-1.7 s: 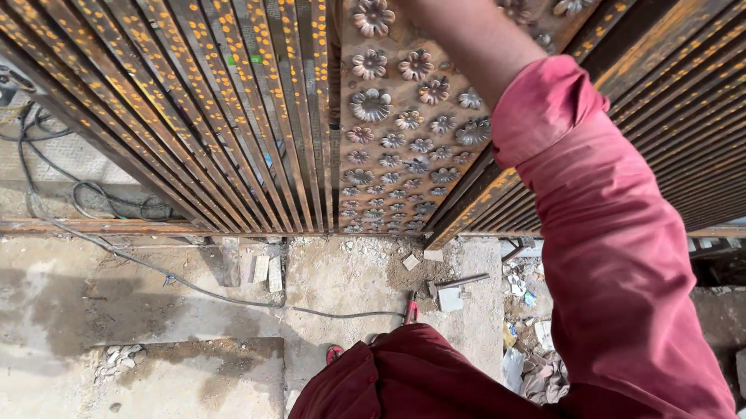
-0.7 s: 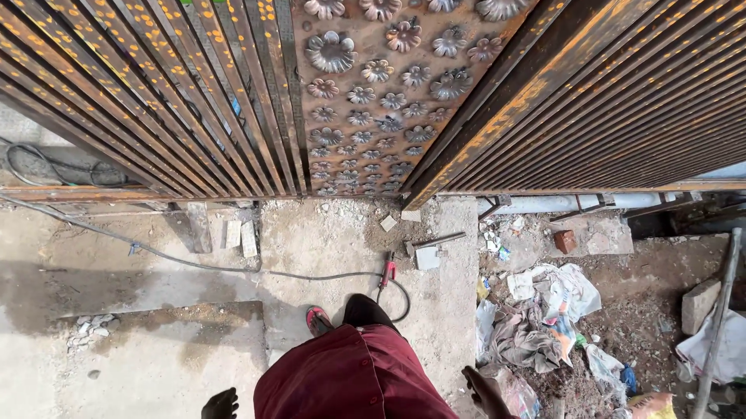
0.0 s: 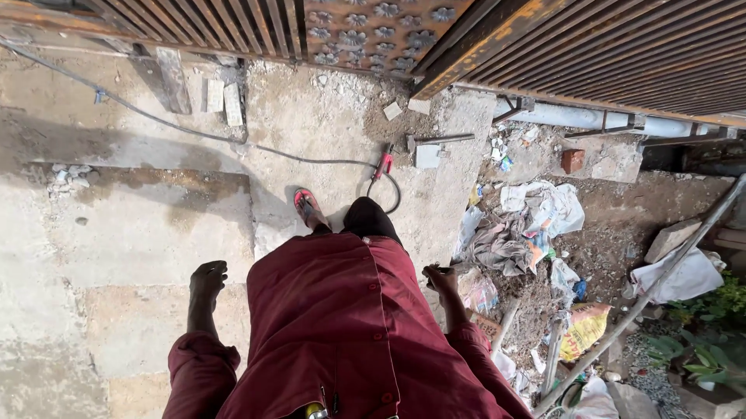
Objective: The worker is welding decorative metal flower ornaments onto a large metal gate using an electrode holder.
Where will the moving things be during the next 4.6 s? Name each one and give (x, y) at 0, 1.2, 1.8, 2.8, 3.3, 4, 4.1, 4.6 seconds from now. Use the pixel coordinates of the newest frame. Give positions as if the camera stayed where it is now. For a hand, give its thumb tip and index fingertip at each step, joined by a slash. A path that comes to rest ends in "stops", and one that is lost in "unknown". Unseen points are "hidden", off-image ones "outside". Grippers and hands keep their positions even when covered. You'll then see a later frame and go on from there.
small gray metal flower ornament: hidden (450, 255) (443, 239) (261, 200) (244, 233) hidden hidden hidden
left hand: (226, 263)/(225, 262) (275, 254)/(269, 257) (265, 260)/(260, 261) (258, 184)/(262, 191) (243, 219)/(245, 212) (284, 227)/(275, 246) (287, 230)/(278, 248) (318, 301)/(322, 305)
right hand: (425, 267)/(427, 271) (445, 249)/(447, 240) (434, 231)/(437, 225) (390, 227)/(401, 242) (396, 233)/(403, 247) (383, 223)/(398, 236) (383, 221)/(397, 235) (392, 210)/(411, 213)

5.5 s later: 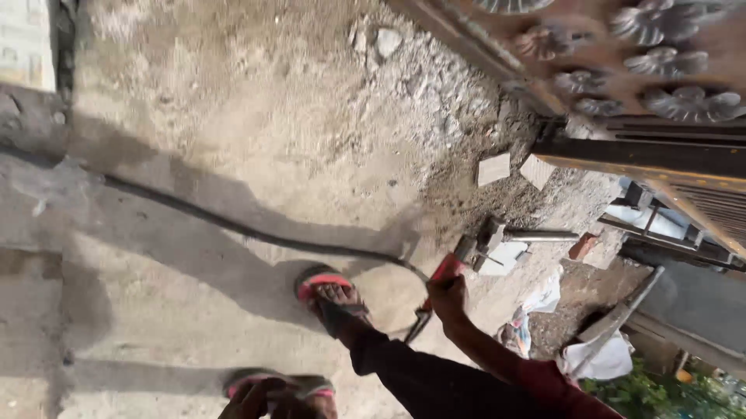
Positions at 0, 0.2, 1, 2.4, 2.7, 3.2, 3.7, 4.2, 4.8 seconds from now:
red electrode holder with black cable: (450, 268) (477, 266) (514, 213) hidden outside outside outside outside outside
left hand: (281, 391)/(278, 371) (207, 346)/(196, 330) (329, 232)/(300, 220) (309, 225)/(274, 219) (301, 230)/(266, 225) (293, 229)/(259, 225) stops
right hand: (429, 278)/(441, 277) (464, 286)/(481, 270) (487, 232)/(529, 160) outside outside outside outside outside outside

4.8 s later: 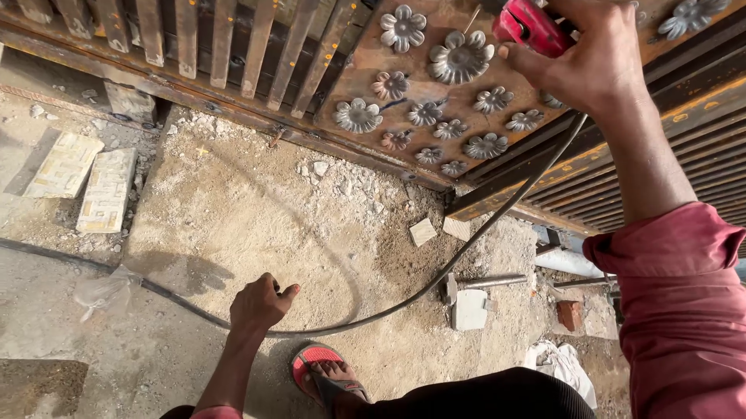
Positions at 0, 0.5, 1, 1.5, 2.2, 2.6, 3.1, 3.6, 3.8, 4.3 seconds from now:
red electrode holder with black cable: (527, 26) (529, 28) (615, 12) (536, 39) (520, 47) (515, 46) stops
left hand: (298, 291)/(274, 296) (295, 285)/(272, 291) (296, 285)/(272, 289) (294, 287)/(269, 294) (285, 292)/(261, 299) stops
right hand: (516, 55)/outside (510, 55)/outside (567, 56)/outside (513, 54)/outside (501, 62)/(550, 15) (495, 64)/(541, 8) (492, 62)/(540, 6) (495, 66)/(538, 4) stops

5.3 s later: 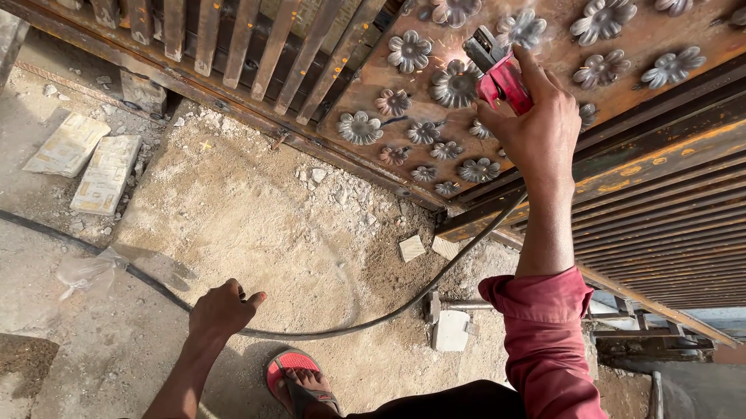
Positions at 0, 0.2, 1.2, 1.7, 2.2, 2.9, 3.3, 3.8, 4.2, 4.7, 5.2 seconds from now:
red electrode holder with black cable: (502, 80) (505, 77) (442, 193) (428, 205) (416, 215) (449, 195) (470, 181) (448, 176) stops
small gray metal flower ornament: hidden hidden (248, 319) (248, 328) (259, 321) (253, 329) (275, 349) stops
left hand: (263, 297)/(239, 305) (264, 297)/(241, 305) (272, 317)/(248, 315) (275, 325)/(251, 320) (283, 321)/(260, 315) (277, 327)/(253, 321) (297, 341)/(272, 333) (296, 349)/(268, 333) (296, 352)/(268, 345) (292, 354)/(266, 355) (295, 353)/(266, 356)
right hand: (482, 109)/(521, 43) (494, 99)/(531, 39) (442, 201)/(451, 181) unknown

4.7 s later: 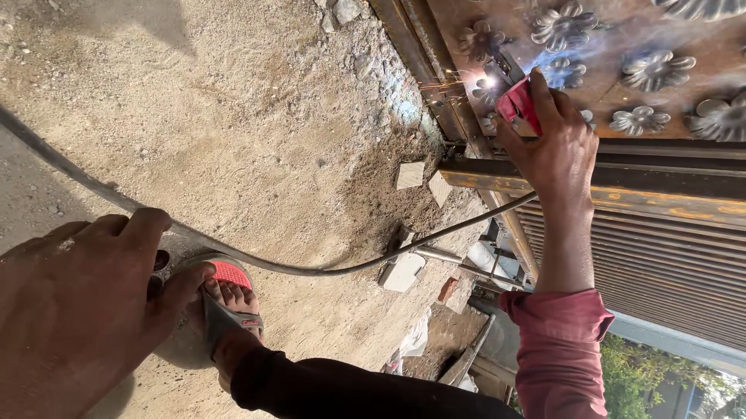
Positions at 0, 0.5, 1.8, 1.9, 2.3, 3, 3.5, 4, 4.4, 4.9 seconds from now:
red electrode holder with black cable: (516, 99) (517, 102) (525, 104) (531, 108) (602, 129) (558, 126) (549, 127) (553, 131) (553, 131) (544, 131)
small gray metal flower ornament: (159, 265) (161, 260) (164, 254) (167, 252) hidden hidden hidden hidden hidden hidden
left hand: (196, 277)/(141, 264) (201, 275)/(141, 265) (206, 268)/(143, 262) (207, 266)/(145, 260) (208, 256)/(148, 230) (176, 254)/(122, 210) (175, 250)/(122, 207) (176, 244)/(121, 204) (166, 241)/(115, 194) (165, 242)/(106, 187)
right hand: (501, 123)/(541, 71) (500, 126)/(538, 75) (507, 127)/(546, 75) (514, 128)/(555, 78) (577, 138)/(630, 114) (534, 135)/(590, 108) (525, 136)/(580, 113) (527, 139)/(587, 114) (527, 137)/(587, 113) (518, 139)/(576, 116)

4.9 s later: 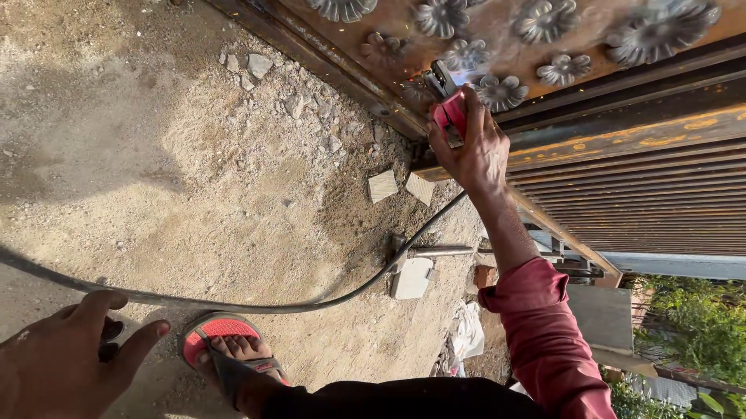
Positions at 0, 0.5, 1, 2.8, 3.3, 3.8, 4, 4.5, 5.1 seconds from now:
red electrode holder with black cable: (450, 109) (451, 126) (451, 134) (461, 152) (428, 165) (402, 176) (393, 179) (439, 157) (458, 155)
small gray metal flower ornament: hidden hidden hidden (133, 372) (121, 373) (112, 382) (105, 370) (108, 371) (82, 364)
left hand: (161, 332)/(108, 305) (148, 330)/(95, 304) (151, 332)/(100, 314) (188, 355)/(150, 357) (101, 335)/(158, 331) (96, 343)/(138, 329) (91, 322)/(132, 322) (106, 323)/(133, 313) (84, 345)/(96, 315)
right hand: (433, 125)/(469, 85) (435, 134)/(469, 106) (436, 144)/(453, 123) (442, 158)/(458, 144) (404, 193)/(418, 197) (393, 191)/(407, 184) (388, 203)/(403, 171) (421, 179)/(442, 137) (442, 174)/(479, 135)

